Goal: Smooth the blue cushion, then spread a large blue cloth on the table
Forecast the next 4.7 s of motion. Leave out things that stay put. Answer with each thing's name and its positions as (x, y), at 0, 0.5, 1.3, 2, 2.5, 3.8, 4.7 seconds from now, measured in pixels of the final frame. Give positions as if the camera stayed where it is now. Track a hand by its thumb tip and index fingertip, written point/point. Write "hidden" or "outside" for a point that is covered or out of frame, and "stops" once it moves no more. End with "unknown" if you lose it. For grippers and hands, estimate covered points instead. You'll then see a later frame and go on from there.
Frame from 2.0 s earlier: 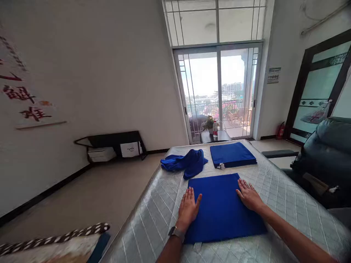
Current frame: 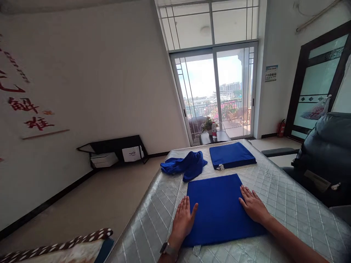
left hand: (197, 206)/(188, 198) (197, 207)/(188, 198) (244, 211)/(239, 197) (201, 220)/(193, 207) (201, 220)/(192, 207) (198, 236)/(187, 219) (198, 237)/(189, 219)
right hand: (239, 199)/(240, 188) (242, 209)/(242, 196) (245, 209)/(242, 197) (244, 209)/(242, 196) (248, 225)/(248, 208) (251, 226)/(248, 210) (240, 201)/(239, 191)

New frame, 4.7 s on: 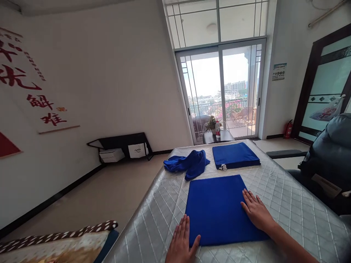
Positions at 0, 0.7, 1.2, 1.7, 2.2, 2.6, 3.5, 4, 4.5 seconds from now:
left hand: (198, 236)/(189, 217) (249, 208)/(242, 193) (199, 206)/(192, 196) (198, 207)/(189, 197) (197, 207)/(190, 197) (205, 205)/(199, 194) (213, 192)/(212, 183) (199, 194)/(195, 185) (199, 193)/(195, 185)
right hand: (242, 203)/(241, 192) (245, 206)/(241, 194) (244, 204)/(243, 192) (242, 200)/(242, 190) (239, 190)/(240, 181) unknown

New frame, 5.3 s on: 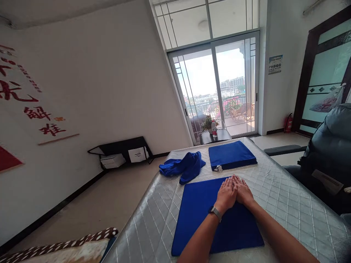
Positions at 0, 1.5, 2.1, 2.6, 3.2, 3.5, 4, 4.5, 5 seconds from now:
left hand: (236, 188)/(232, 179) (194, 190)/(188, 185) (194, 190)/(187, 185) (195, 192)/(189, 185) (235, 189)/(232, 181) (218, 193)/(214, 184) (193, 198)/(186, 190) stops

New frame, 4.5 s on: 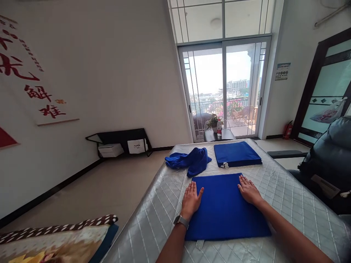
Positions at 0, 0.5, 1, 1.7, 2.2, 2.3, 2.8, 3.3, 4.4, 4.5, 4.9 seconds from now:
left hand: (203, 190)/(195, 183) (203, 190)/(195, 183) (206, 190)/(197, 182) (224, 194)/(218, 184) (203, 196)/(196, 187) (202, 197)/(195, 187) (203, 196)/(195, 188) (222, 201)/(217, 188) (203, 204)/(194, 194) stops
right hand: (239, 185)/(240, 177) (240, 191)/(241, 182) (242, 191)/(243, 182) (242, 191)/(243, 182) (241, 192)/(242, 182) (241, 191)/(242, 182) (244, 200)/(245, 188) (245, 200)/(246, 189) (246, 200)/(245, 189) (246, 200)/(245, 188) (249, 214)/(249, 200)

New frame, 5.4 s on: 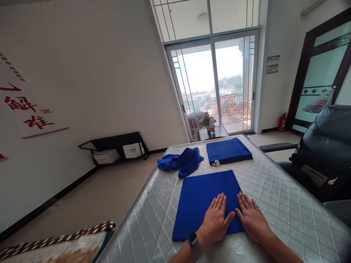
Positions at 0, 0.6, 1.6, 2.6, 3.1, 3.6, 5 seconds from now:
left hand: (231, 214)/(228, 197) (200, 214)/(195, 200) (196, 220)/(191, 203) (191, 253)/(188, 231) (193, 251)/(184, 233) (193, 245)/(189, 228) unknown
right hand: (238, 211)/(237, 197) (238, 210)/(237, 197) (241, 227)/(240, 210) (242, 227)/(241, 211) (237, 214)/(235, 199) (232, 200)/(233, 189) (235, 200)/(234, 189)

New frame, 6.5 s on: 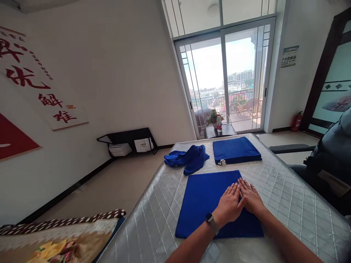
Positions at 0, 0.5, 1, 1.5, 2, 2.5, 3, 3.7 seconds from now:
left hand: (246, 201)/(242, 187) (217, 189)/(214, 180) (196, 192)/(194, 182) (195, 191)/(192, 181) (199, 191)/(196, 180) (239, 174)/(238, 167) (229, 173)/(229, 169) (195, 177)/(193, 172)
right hand: (241, 194)/(237, 183) (238, 191)/(238, 181) (238, 191)/(238, 181) (235, 184)/(236, 175) (234, 180)/(235, 172) (237, 183)/(235, 174) (235, 181)/(235, 172) (235, 180)/(236, 172)

